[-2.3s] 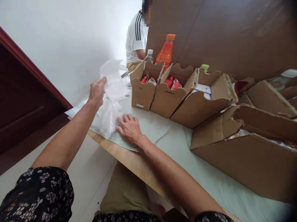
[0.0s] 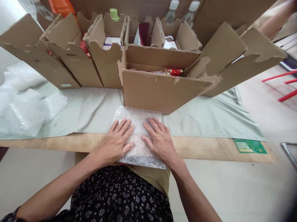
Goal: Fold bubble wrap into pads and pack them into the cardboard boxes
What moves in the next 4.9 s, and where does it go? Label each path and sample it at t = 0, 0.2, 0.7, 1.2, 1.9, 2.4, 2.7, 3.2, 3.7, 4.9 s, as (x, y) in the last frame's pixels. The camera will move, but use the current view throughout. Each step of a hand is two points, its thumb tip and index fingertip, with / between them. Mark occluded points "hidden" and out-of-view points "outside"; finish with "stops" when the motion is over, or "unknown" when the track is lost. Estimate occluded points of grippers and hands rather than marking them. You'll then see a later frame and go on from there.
clear bubble wrap sheet: (139, 136) (141, 138) (139, 145) (142, 138) (145, 134) (145, 130) (144, 133) (131, 137) (127, 130) (128, 129)
left hand: (134, 142)/(135, 127) (122, 156)/(126, 135) (110, 148)/(118, 143) (119, 133)/(110, 140) (123, 123)/(123, 123) (131, 137)/(134, 127) (128, 138)/(132, 134) (113, 127)/(127, 126) (118, 153)/(121, 144) (119, 129)/(120, 125)
right hand: (143, 134)/(143, 124) (164, 151)/(160, 138) (162, 162)/(154, 153) (157, 159)/(159, 147) (163, 140)/(166, 145) (152, 151)/(154, 139) (156, 153)/(152, 147) (135, 162)/(131, 151) (131, 145)/(128, 139) (132, 140)/(131, 132)

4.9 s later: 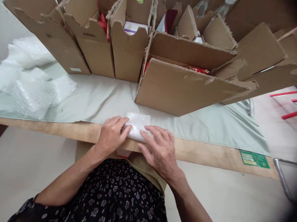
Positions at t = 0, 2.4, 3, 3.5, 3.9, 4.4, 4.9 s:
clear bubble wrap sheet: (138, 126) (192, 96) (185, 102) (176, 108) (176, 108) hidden hidden
cardboard box with red snack bag: (186, 77) (184, 82) (182, 86) (138, 99) (184, 101) (257, 136) (256, 116)
left hand: (128, 125)/(128, 121) (164, 83)/(168, 89) (150, 94)/(142, 71) (121, 125)/(114, 114) (148, 132)/(140, 109) (194, 113)/(196, 91) (189, 133)/(202, 115)
right hand: (141, 138)/(140, 130) (195, 75)/(196, 77) (215, 115)/(221, 101) (175, 123)/(175, 118) (214, 126)/(206, 113) (213, 172)/(237, 169) (208, 140)/(231, 139)

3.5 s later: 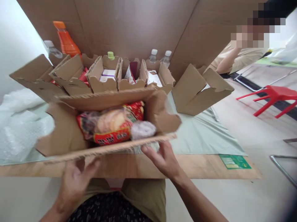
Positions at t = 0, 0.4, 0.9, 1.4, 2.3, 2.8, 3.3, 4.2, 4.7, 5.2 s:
cardboard box with red snack bag: (111, 126) (148, 124) (204, 143) (200, 127) (183, 103) (182, 98) (181, 84) stops
cardboard box with white carton: (157, 77) (157, 77) (157, 77) (157, 77) (157, 77) (157, 77) (157, 77) (157, 77) (156, 84) (162, 103)
left hand: (100, 151)/(94, 142) (125, 153)/(117, 133) (163, 130)/(161, 112) (167, 148)/(173, 130) (165, 147)/(166, 126) (165, 148)/(169, 131) (165, 149)/(169, 135) (164, 148)/(169, 142) (164, 146)/(170, 141) (140, 141)/(134, 120)
right hand: (142, 142)/(145, 137) (173, 139)/(170, 129) (194, 185)/(215, 177) (183, 152)/(200, 148) (182, 123)/(190, 118) (168, 122)/(166, 114) (170, 107)/(169, 99) (166, 116)/(163, 109) (161, 93)/(159, 86) unknown

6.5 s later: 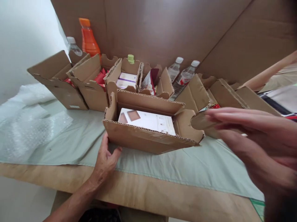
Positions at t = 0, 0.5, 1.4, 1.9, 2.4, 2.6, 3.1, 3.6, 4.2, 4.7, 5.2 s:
cardboard box with white carton: (148, 125) (142, 128) (145, 125) (152, 124) stops
long clear bubble wrap sheet: (37, 129) (37, 129) (37, 129) (37, 129) (32, 129) (34, 116) (92, 172) (110, 173) (125, 180) (134, 213) (138, 174)
left hand: (119, 145)/(114, 130) (116, 145)/(104, 122) (120, 140)/(116, 100) (98, 135)/(90, 109) outside/(9, 131) outside (72, 196)/(83, 190) (102, 191)/(112, 187) (100, 178)/(102, 182) (94, 191)/(101, 191) (94, 152)/(96, 142)
right hand: (211, 130)/(203, 115) (145, 133)/(130, 112) (163, 133)/(148, 115) unknown

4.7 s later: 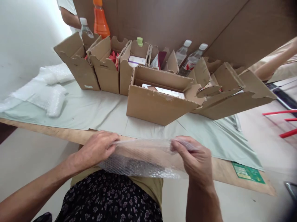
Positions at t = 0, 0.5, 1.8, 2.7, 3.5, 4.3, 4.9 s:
long clear bubble wrap sheet: (144, 157) (145, 140) (145, 143) (143, 147) (144, 149) (112, 133) (105, 133)
left hand: (115, 143)/(119, 144) (111, 120)/(111, 114) (122, 161)/(129, 144) (109, 139)/(106, 142) (107, 140)/(101, 145) (98, 96)/(101, 88) (101, 144)/(108, 133)
right hand: (172, 139)/(170, 143) (182, 132)/(183, 131) (162, 171)/(164, 152) (182, 155)/(184, 152) (179, 150)/(182, 153) (127, 168)/(127, 150) (120, 157)/(116, 152)

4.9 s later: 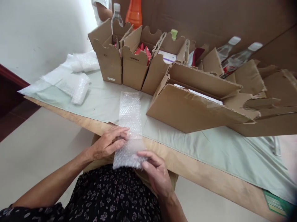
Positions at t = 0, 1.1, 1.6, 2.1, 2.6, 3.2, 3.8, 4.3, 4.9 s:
long clear bubble wrap sheet: (129, 131) (128, 121) (128, 124) (130, 128) (129, 134) (128, 131) (139, 153) (172, 160) (189, 74)
left hand: (122, 141)/(129, 131) (122, 145)/(126, 143) (123, 139)/(125, 134) (122, 140)/(125, 133) (121, 143)/(125, 135) (118, 139)/(112, 123) (137, 157)/(136, 128) (158, 123)/(172, 97) (162, 102)/(172, 100)
right hand: (142, 160)/(136, 153) (136, 144)/(130, 141) (139, 148)/(135, 141) (138, 146)/(135, 138) (135, 147)/(132, 140) (136, 140)/(133, 133) (140, 160)/(143, 135) (186, 162)/(186, 154) (199, 77)/(192, 74)

